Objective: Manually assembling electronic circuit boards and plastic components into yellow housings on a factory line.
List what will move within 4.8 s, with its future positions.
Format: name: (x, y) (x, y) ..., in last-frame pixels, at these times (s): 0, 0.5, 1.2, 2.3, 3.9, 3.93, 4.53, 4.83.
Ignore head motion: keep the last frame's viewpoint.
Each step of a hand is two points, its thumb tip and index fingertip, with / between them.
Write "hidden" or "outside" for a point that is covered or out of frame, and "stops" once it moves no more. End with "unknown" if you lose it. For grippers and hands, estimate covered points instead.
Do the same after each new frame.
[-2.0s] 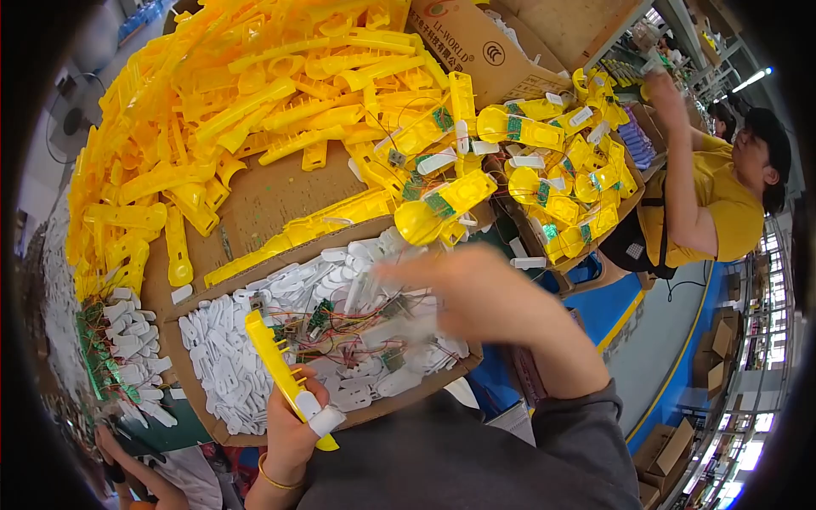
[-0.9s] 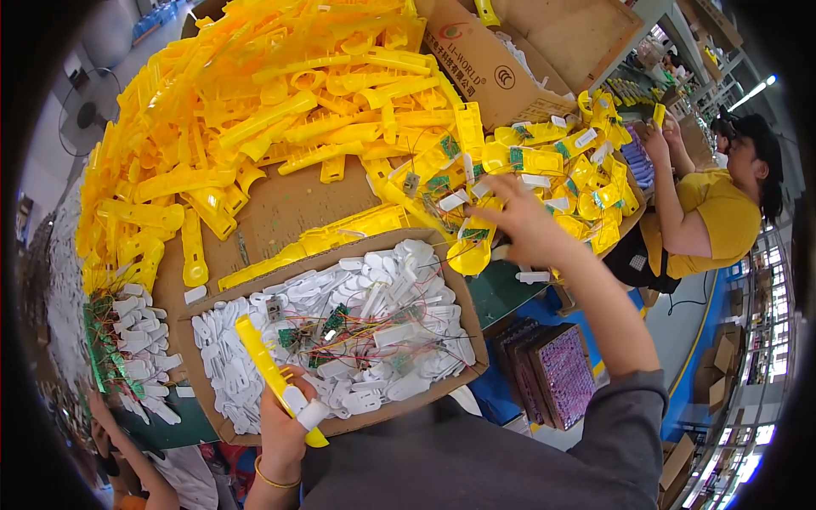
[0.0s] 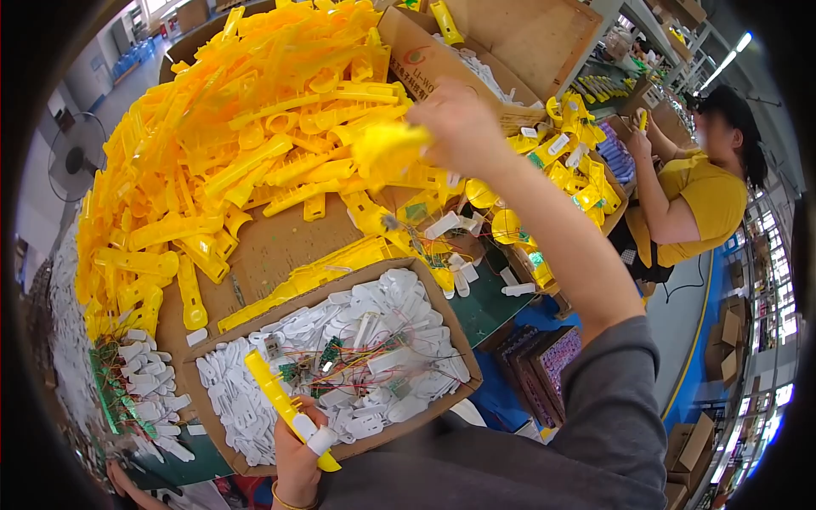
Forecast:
yellow plastic housing: (284, 404) (295, 405) (280, 415) (291, 406) (294, 413) (295, 414) (301, 412) (305, 410)
yellow housing with circuit board: (389, 147) (567, 131) hidden hidden hidden hidden hidden hidden
green circuit board with wires: hidden hidden hidden (455, 154) (404, 278) stops
left hand: (329, 430)/(309, 400) (337, 430)/(318, 401) (333, 438)/(309, 406) (316, 429)/(315, 403) (310, 433)/(322, 412) (308, 434)/(320, 413) (314, 431)/(324, 410) (321, 431)/(329, 410)
right hand: (431, 144)/(418, 114) (583, 136)/(585, 106) (434, 202)/(425, 194) (436, 186)/(427, 160) (432, 262)/(431, 239) (449, 243)/(451, 222) (479, 200)/(475, 188) (395, 343)/(358, 337)

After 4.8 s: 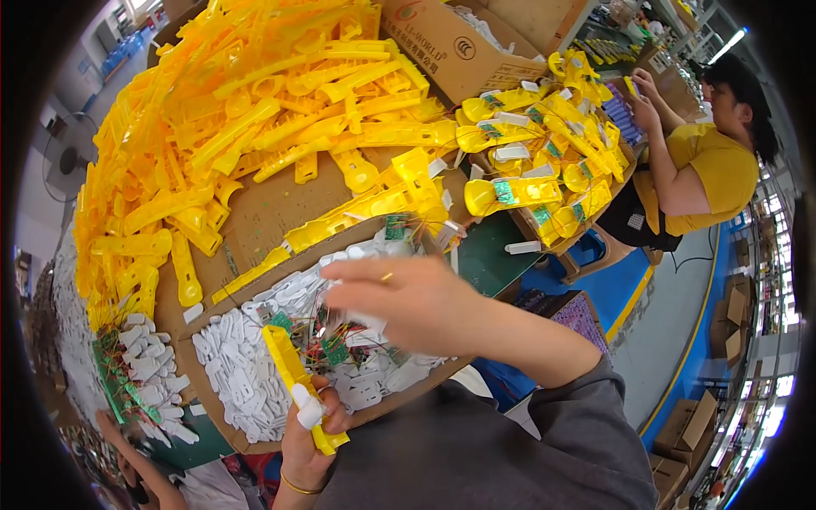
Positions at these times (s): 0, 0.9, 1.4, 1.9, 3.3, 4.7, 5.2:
yellow plastic housing: (297, 382) (299, 387) (262, 401) (242, 396) (260, 376) (295, 342) (311, 333)
green circuit board with wires: hidden hidden hidden hidden (326, 364) (312, 382) (324, 379)
left hand: (313, 404)/(322, 381) (317, 407)/(323, 385) (286, 422)/(292, 391) (264, 415)/(270, 384) (311, 390)/(289, 366) (288, 372)/(306, 348) (320, 387)/(310, 336)
right hand: (383, 306)/(341, 300) (499, 154)/(497, 127) (422, 236)/(395, 213) (348, 349)/(313, 350) (356, 362)/(326, 353) (342, 378)/(310, 370) (351, 370)/(324, 309)

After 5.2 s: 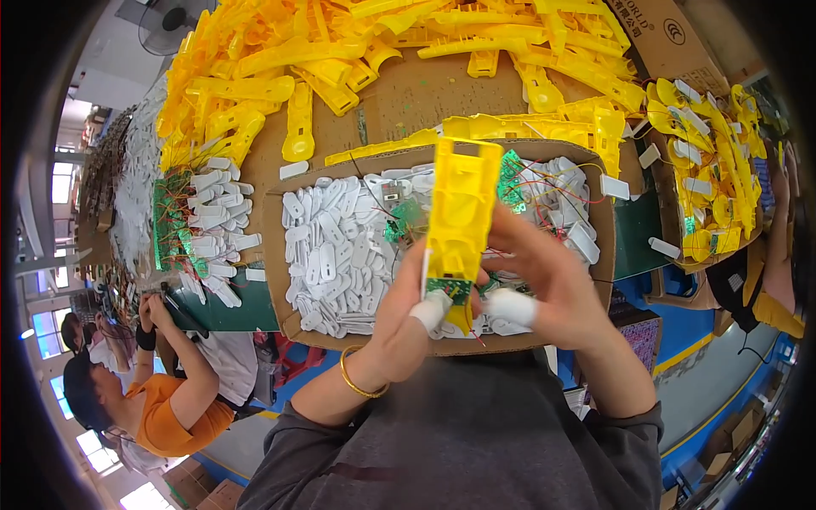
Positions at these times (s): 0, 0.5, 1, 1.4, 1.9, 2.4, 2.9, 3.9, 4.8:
yellow plastic housing: (458, 232) (476, 225) (753, 124) hidden hidden hidden hidden hidden hidden
yellow plastic housing: (298, 122) (298, 122) (298, 122) (285, 112) (312, 272) (401, 282) (315, 283) (340, 264) (407, 234)
small white plastic piece: hidden hidden hidden hidden (410, 315) (417, 321) (343, 317) (390, 317) (400, 282)
green circuit board with wires: hidden hidden hidden hidden hidden hidden (397, 217) (455, 286) (414, 296)
left hand: (439, 298)/(449, 234) (445, 288)/(446, 237) (276, 170)/(280, 151) (301, 136)/(288, 126) (306, 278)/(347, 256) (420, 316)/(431, 276) (378, 320)/(358, 278) (436, 314)/(406, 262) (360, 261)/(435, 247)
right hand: (490, 293)/(488, 211) (452, 284)/(449, 264) (751, 158)/(753, 138) (426, 302)/(405, 288) (428, 320)/(421, 307) (423, 336)/(427, 321) (423, 206)/(401, 197) (463, 295)/(450, 263) (431, 311)/(424, 277)

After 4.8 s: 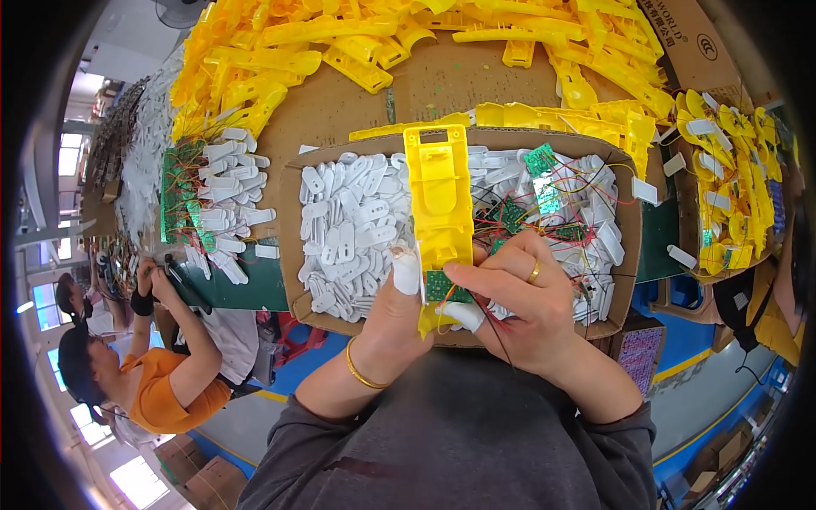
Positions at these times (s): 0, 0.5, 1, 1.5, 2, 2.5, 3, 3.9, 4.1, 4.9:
yellow plastic housing: (441, 219) (463, 205) (528, 224) (722, 183) hidden hidden hidden hidden hidden hidden
small white plastic piece: (430, 269) (437, 250) (480, 275) (724, 177) hidden hidden hidden hidden hidden hidden
green circuit board with wires: (444, 286) (452, 264) hidden hidden hidden hidden hidden hidden hidden hidden
yellow plastic housing: hidden hidden hidden (294, 14) (325, 30) (311, 65) (324, 229) (380, 229) (386, 246) (301, 241)
small white plastic piece: hidden hidden hidden hidden hidden hidden (434, 313) (438, 299) (424, 310) (348, 307)
left hand: (390, 243)/(465, 235) (454, 270)/(453, 207) (488, 298)/(487, 229) (460, 253)/(474, 167) (304, 36)/(305, 9) (296, 28)/(306, 22) (385, 297)/(407, 250) (441, 327)/(412, 239) (455, 352)/(415, 254) (378, 329)/(376, 277)
right hand: (459, 302)/(459, 266) (484, 293)/(472, 261) (493, 293)/(484, 262) (739, 203)/(717, 170) (571, 310)/(566, 266) (457, 304)/(435, 284) (440, 306)/(440, 297) (443, 300)/(444, 290) (436, 305)/(436, 299) (463, 263)/(463, 249)

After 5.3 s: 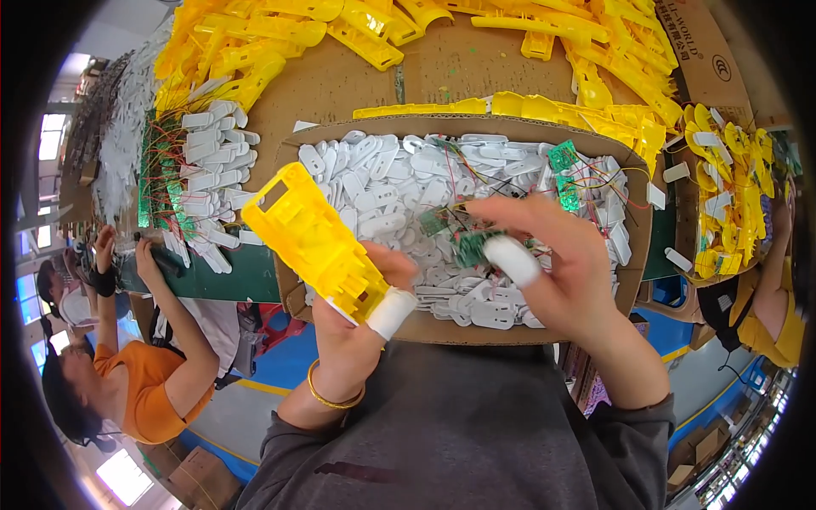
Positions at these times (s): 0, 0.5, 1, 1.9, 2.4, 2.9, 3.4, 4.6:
yellow plastic housing: (325, 249) (438, 233) (474, 242) (561, 238) (614, 247) (776, 172) hidden hidden
small white plastic piece: (342, 312) (392, 305) (410, 292) (455, 281) (482, 291) hidden hidden hidden
green circuit board with wires: (474, 247) (484, 267) (456, 313) (479, 299) (708, 210) (774, 169) hidden hidden
yellow plastic housing: (366, 43) (366, 43) (366, 43) (366, 43) (366, 43) (366, 43) (390, 65) (444, 274)
left hand: (407, 298)/(385, 253) (457, 298)/(432, 242) (382, 236)/(465, 239) (473, 305)/(476, 229) (488, 306)/(497, 245) (346, 56)/(347, 37) (353, 60)/(359, 46) (429, 294)/(462, 278)
right hand: (495, 251)/(476, 225) (521, 285)/(496, 244) (487, 319)/(484, 296) (515, 310)/(541, 251) (494, 299)/(494, 269) (780, 202)/(772, 184) (478, 331)/(467, 308) (462, 346)/(468, 334)

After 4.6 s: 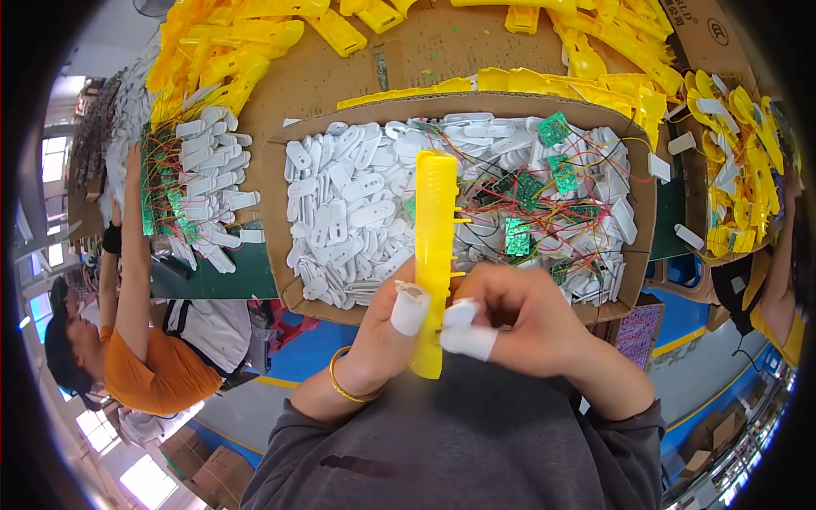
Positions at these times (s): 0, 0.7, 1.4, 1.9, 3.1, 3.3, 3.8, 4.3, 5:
yellow plastic housing: (433, 261) (386, 277) (294, 273) (338, 242) (454, 200) (500, 215) (472, 195) (467, 183) (451, 146)
small white plastic piece: (459, 314) (408, 342) (380, 336) (384, 285) (421, 260) (453, 273) (433, 248) (425, 245) (411, 200)
green circuit board with wires: (516, 236) (516, 236) (458, 298) (445, 275) (441, 278) (465, 292) (447, 262) (442, 242) (435, 210)
left hand: (414, 282)/(454, 264) (445, 362)/(419, 294) (430, 327)/(371, 258) (426, 286)/(390, 245) (442, 287)/(445, 216) (468, 301)/(474, 225) (453, 277)/(443, 199) (442, 264)/(430, 200) (389, 215)/(471, 201)
right hand: (453, 336)/(460, 323) (443, 305)/(447, 300) (464, 301)/(439, 277) (468, 279)/(443, 249) (474, 319)/(468, 263) (497, 276)/(498, 221) (465, 268)/(448, 244) (444, 260)/(431, 226) (460, 212)/(433, 190)

